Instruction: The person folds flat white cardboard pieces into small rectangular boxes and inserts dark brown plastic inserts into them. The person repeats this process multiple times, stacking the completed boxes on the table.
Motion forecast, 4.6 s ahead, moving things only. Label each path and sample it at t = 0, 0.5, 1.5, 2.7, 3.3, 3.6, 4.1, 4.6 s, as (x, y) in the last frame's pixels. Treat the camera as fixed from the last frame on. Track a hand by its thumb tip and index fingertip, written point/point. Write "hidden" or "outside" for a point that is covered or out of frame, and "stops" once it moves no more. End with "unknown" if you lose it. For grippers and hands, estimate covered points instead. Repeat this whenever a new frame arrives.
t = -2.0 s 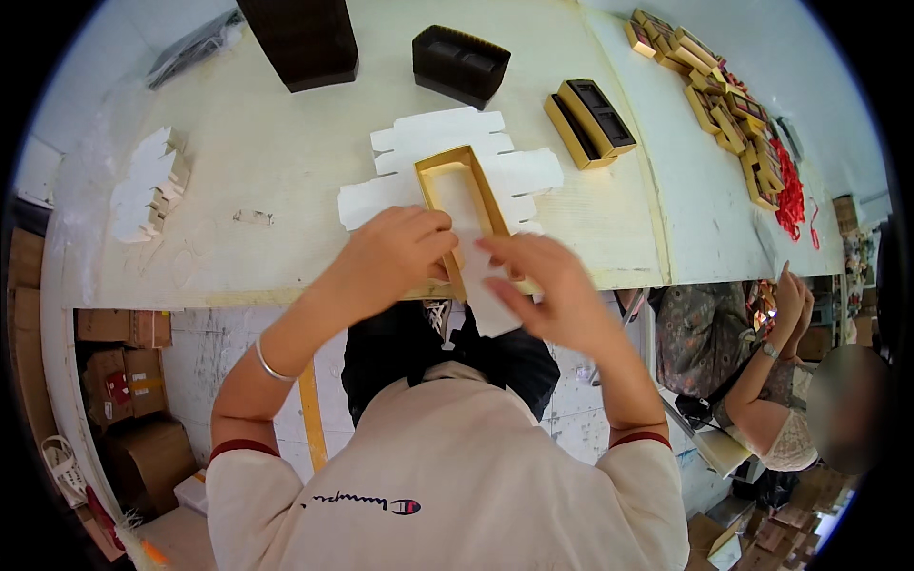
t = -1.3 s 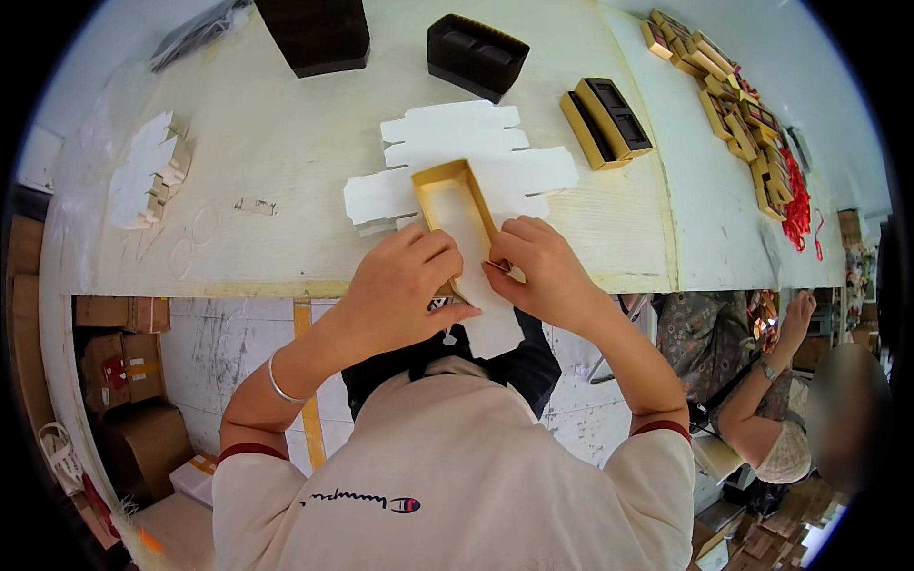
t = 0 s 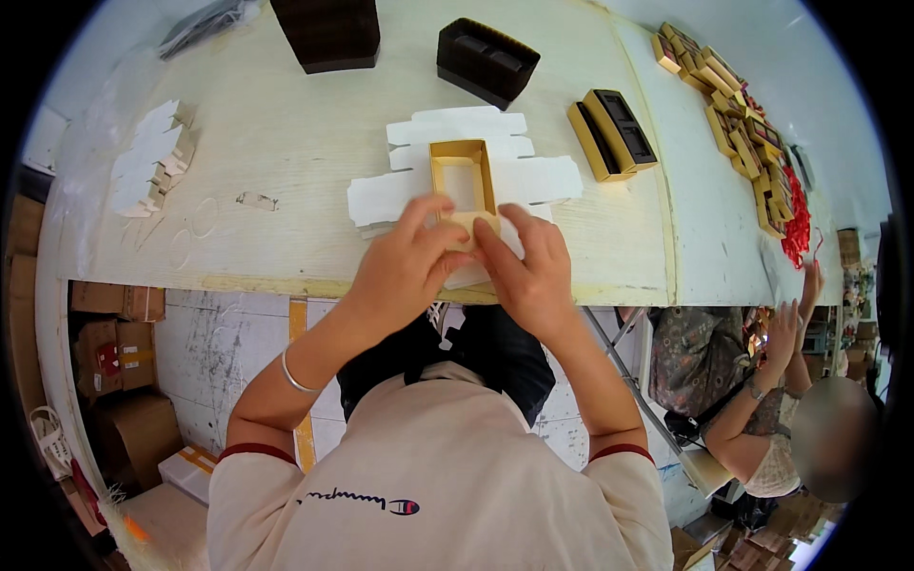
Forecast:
gold and white cardboard box: (463, 197) (462, 194) (461, 210) (474, 245) (463, 243) (455, 247) (448, 236) (455, 238)
dark brown plastic insert: (488, 50) (488, 50) (484, 51) (471, 228) (464, 234) (458, 238) (452, 225) (458, 228)
left hand: (463, 256)/(461, 233) (458, 263)/(451, 258) (431, 258)/(437, 195) (433, 265)/(461, 191) (454, 286)/(480, 199) (446, 287)/(476, 202) (456, 280)/(473, 193) (435, 264)/(455, 204)
right hand: (485, 249)/(482, 219) (483, 258)/(475, 247) (514, 88)/(521, 80) (540, 258)/(523, 204) (509, 266)/(495, 232) (516, 258)/(480, 230) (471, 318)/(480, 251) (490, 291)/(489, 243)

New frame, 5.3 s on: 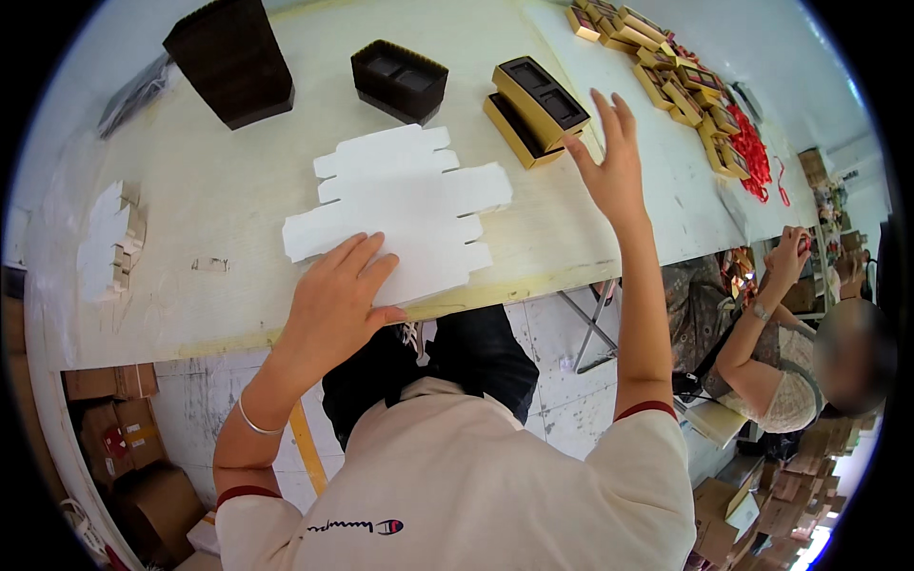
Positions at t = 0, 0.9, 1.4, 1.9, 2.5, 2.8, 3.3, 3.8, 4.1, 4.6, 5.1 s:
gold and white cardboard box: (400, 211) (399, 216) (396, 213) (393, 182) (396, 243) (397, 217) (395, 204) (395, 188) (388, 188) (388, 198) (401, 245)
left hand: (397, 313)/(389, 259) (377, 238)/(376, 227) (389, 256)/(381, 246) (396, 260)/(368, 219) (385, 218)/(383, 197) (402, 267)/(397, 218) (387, 262)/(391, 242) (374, 222)/(382, 207) (350, 159)/(347, 134) (349, 202)/(371, 165) (362, 276)/(391, 233)
right hand: (565, 137)/(586, 100) (436, 223)/(433, 211) (448, 242)/(436, 229) (448, 184)/(440, 172) (470, 284)/(450, 268) (443, 243)/(443, 236) (427, 230)/(427, 212) (427, 196)/(427, 198) (428, 198)/(422, 200) (394, 262)/(368, 236) (451, 299)/(440, 281)

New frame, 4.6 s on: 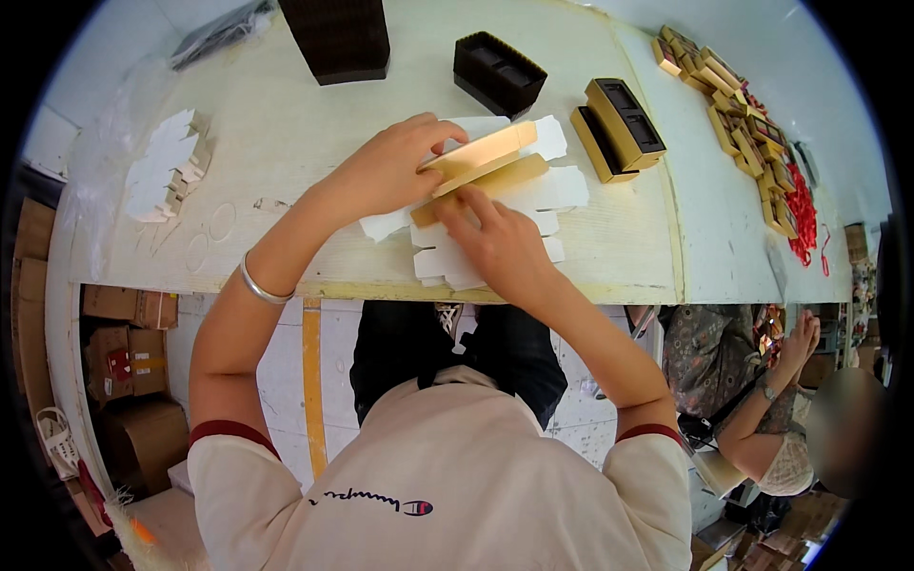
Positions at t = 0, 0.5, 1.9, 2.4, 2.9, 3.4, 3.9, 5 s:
gold and white cardboard box: (471, 180) (481, 224) (489, 214) (507, 232) (503, 224) (500, 230) (495, 219) (493, 211)
left hand: (433, 175)/(461, 145) (436, 246)/(473, 211) (487, 258)/(485, 230) (459, 283)/(460, 270) (469, 268)/(487, 235) (474, 295)/(484, 274) (491, 273)/(490, 266) (478, 273)/(477, 260)
right hand: (465, 242)/(446, 211) (516, 286)/(513, 266) (495, 271)/(500, 254) (532, 269)/(520, 230) (494, 279)/(497, 261) (542, 284)/(527, 262) (529, 291)/(516, 248) (501, 272)/(502, 260)

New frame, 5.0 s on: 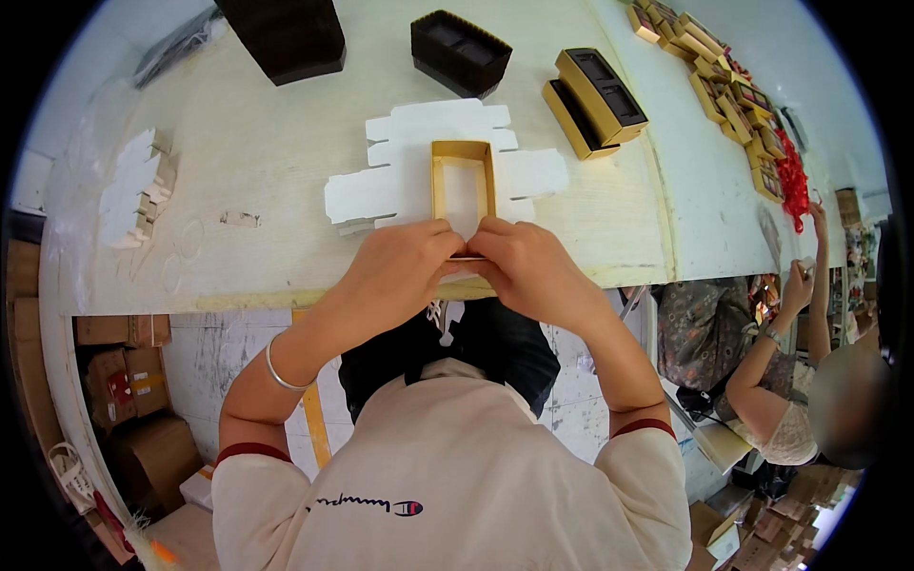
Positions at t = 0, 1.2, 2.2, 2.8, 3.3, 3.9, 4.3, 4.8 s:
gold and white cardboard box: (463, 201) (437, 205) (428, 218) (466, 241) (465, 246) (455, 232) (500, 224) (605, 79)
dark brown plastic insert: (461, 41) (461, 41) (507, 65) (475, 221) (471, 232) (457, 223) (503, 210) (602, 75)
left hand: (452, 269)/(449, 255) (417, 258)/(428, 186) (411, 263)/(400, 162) (428, 260)/(453, 167) (447, 261)/(474, 189) (465, 272)/(467, 179) (444, 324)/(453, 184) unknown
right hand: (476, 266)/(476, 253) (494, 135)/(495, 108) (576, 45)/(561, 62) (524, 171)/(522, 183) (514, 272)/(499, 220) (487, 304)/(491, 224) (520, 279)/(526, 227) (590, 149)/(603, 127)

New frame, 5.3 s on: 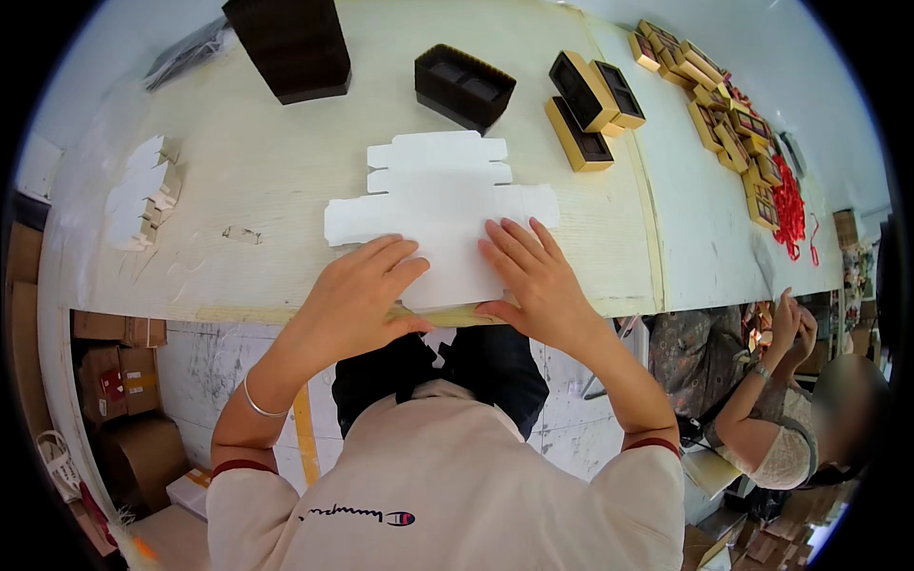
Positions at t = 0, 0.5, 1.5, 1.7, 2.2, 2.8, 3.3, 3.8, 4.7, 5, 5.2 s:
gold and white cardboard box: (443, 214) (444, 211) (443, 213) (454, 216) (447, 244) (439, 229) (439, 227) (438, 217) (446, 253) (447, 245) (446, 244)
left hand: (426, 323)/(421, 268) (423, 276)/(418, 249) (426, 247)/(417, 242) (448, 253)/(430, 223) (428, 235)/(424, 227) (437, 304)/(440, 267) (431, 299)/(429, 272) (420, 252)/(430, 225) (401, 330)/(421, 297) (433, 316)/(432, 284) (437, 315)/(427, 294)
right hand: (484, 307)/(484, 246) (497, 255)/(498, 244) (474, 240)/(473, 238) (496, 229)/(496, 231) (515, 329)/(504, 291) (462, 255)/(467, 248) (488, 278)/(473, 262) (484, 243)/(462, 232) (474, 317)/(473, 298) (446, 308)/(452, 295) (453, 318)/(448, 294)

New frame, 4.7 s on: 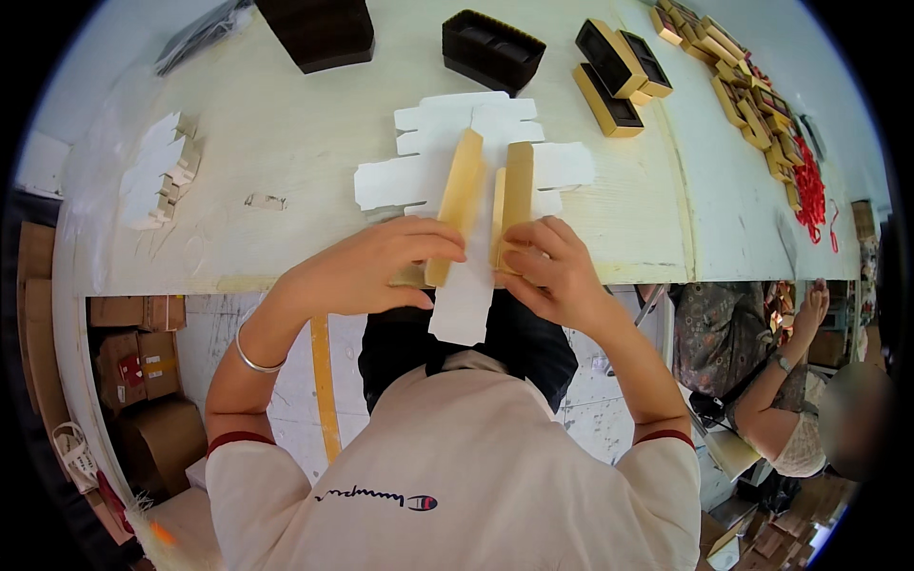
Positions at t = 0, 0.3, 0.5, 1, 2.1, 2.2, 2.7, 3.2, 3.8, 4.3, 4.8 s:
gold and white cardboard box: (480, 214) (480, 206) (480, 205) (478, 199) (510, 202) (507, 238) (478, 212) (481, 214) (471, 202) (471, 195) (472, 192)
left hand: (434, 294)/(455, 258) (466, 279)/(466, 247) (470, 278)/(461, 256) (478, 258)/(473, 245) (474, 270)/(462, 251) (468, 284)/(452, 262) (457, 266)/(469, 242) (461, 287)/(454, 266) (479, 265)/(469, 258) (474, 231)/(470, 206) (475, 255)/(471, 246)
right hand: (508, 280)/(508, 260) (479, 271)/(486, 257) (487, 281)/(484, 255) (487, 260)/(500, 220) (490, 270)/(487, 229) (508, 279)/(502, 228) (514, 281)/(501, 254) (525, 272)/(516, 253) (535, 288)/(515, 261) (493, 251)/(495, 218) (503, 258)/(488, 236)

